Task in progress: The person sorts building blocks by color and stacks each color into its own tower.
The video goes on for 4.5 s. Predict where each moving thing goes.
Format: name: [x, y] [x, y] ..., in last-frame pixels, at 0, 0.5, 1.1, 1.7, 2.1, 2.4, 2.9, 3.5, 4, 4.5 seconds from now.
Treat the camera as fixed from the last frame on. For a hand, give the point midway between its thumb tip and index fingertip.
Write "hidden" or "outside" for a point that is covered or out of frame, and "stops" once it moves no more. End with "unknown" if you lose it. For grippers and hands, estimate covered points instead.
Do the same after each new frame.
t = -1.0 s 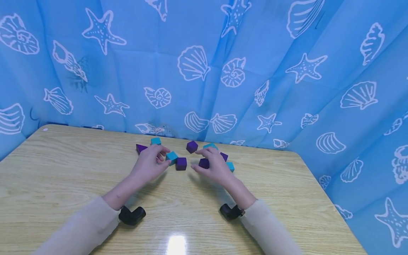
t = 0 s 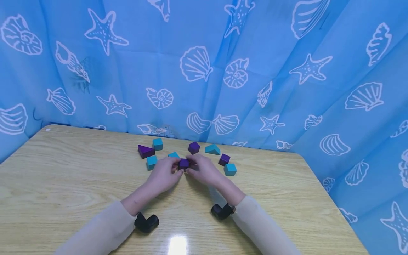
purple cube: [184, 164] [184, 167] [182, 169] [167, 177] [155, 180] [151, 181] stops
left hand: [186, 165] [186, 165] [184, 169] [169, 178] [158, 182] [154, 182] stops
right hand: [190, 164] [189, 168] [187, 170] [172, 179] [161, 182] [157, 182] [155, 183] [165, 179] [200, 161] [210, 160]

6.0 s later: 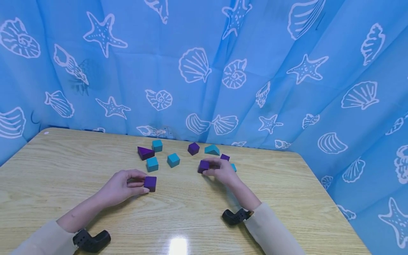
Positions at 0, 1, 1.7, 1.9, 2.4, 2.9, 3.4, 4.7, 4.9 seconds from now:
purple cube: [203, 166] [179, 177] [163, 182] stops
right hand: [207, 166] [182, 177] [166, 183] [165, 183] [164, 183] [163, 182] [171, 174] [202, 152] [202, 150]

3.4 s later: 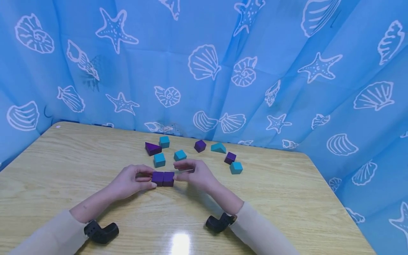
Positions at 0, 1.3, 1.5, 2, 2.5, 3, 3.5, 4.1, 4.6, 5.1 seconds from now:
purple cube: [200, 146] [200, 146] [200, 146] [200, 145] [200, 145] [199, 147] [194, 149] [184, 154] [173, 162] [162, 170]
right hand: [178, 171] [209, 150] [209, 148] [204, 145] [203, 145] [202, 146] [197, 149] [188, 153] [177, 162] [165, 169]

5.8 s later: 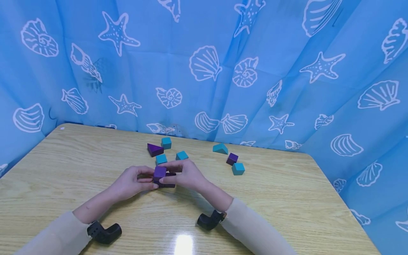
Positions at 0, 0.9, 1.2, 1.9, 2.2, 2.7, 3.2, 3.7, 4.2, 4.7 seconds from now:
purple cube: [232, 159] [232, 159] [232, 159] [232, 159] [232, 159] [232, 159] [233, 157] [233, 157] [231, 151] [223, 149]
right hand: [163, 173] [174, 167] [186, 164] [215, 154] [225, 152] [231, 153] [235, 156] [234, 156] [233, 150] [225, 149]

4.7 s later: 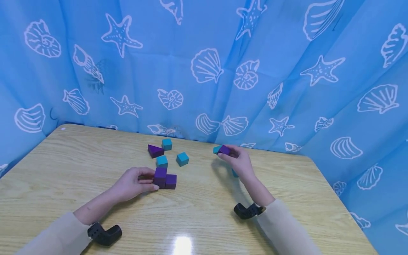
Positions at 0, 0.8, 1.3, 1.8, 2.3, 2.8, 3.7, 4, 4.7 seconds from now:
purple cube: [224, 151] [196, 163] [181, 170] [174, 173] [171, 174] stops
right hand: [225, 150] [197, 162] [182, 170] [175, 173] [173, 175] [172, 175] [176, 153] [168, 147] [156, 150]

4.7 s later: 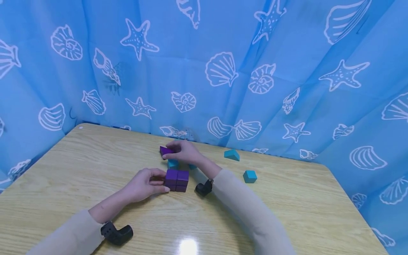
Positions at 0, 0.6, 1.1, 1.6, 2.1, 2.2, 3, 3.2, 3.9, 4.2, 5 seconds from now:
purple triangular block: [166, 151] [166, 151] [170, 145] [177, 148] [182, 150] [184, 150] [181, 163] [178, 169] [177, 172] stops
right hand: [168, 151] [167, 152] [172, 146] [182, 145] [187, 147] [187, 148] [183, 164] [181, 169] [179, 172] [179, 172] [184, 161]

